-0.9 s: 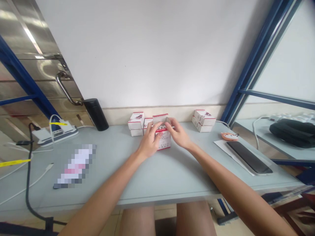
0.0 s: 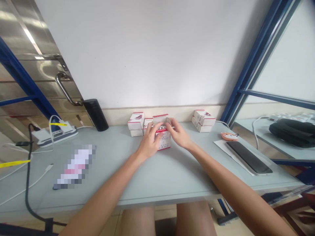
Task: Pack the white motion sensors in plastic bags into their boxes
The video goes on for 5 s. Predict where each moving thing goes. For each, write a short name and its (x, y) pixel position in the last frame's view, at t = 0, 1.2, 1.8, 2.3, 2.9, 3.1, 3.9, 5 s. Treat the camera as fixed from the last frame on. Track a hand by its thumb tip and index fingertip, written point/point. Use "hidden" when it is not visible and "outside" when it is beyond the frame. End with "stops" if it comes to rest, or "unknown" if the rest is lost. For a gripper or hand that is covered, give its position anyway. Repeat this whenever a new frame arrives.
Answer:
small white and red box: (163, 136) (162, 137) (162, 135) (158, 126) (147, 119) stops
small white and red box: (205, 117) (205, 117) (205, 117) (205, 117) (205, 117) (200, 113) (161, 128) (165, 135)
left hand: (162, 132)/(163, 124) (161, 131)/(157, 124) (156, 128)/(155, 125) (134, 123)/(128, 119) (135, 126)/(130, 120) (137, 127)/(131, 118) (163, 134)/(154, 121) (165, 140)/(162, 123)
right hand: (166, 124)/(164, 122) (167, 124)/(165, 121) (163, 131)/(163, 122) (160, 132)/(159, 122) (158, 124)/(154, 116) (192, 118)/(195, 110) (164, 131)/(165, 121) (177, 117)/(175, 130)

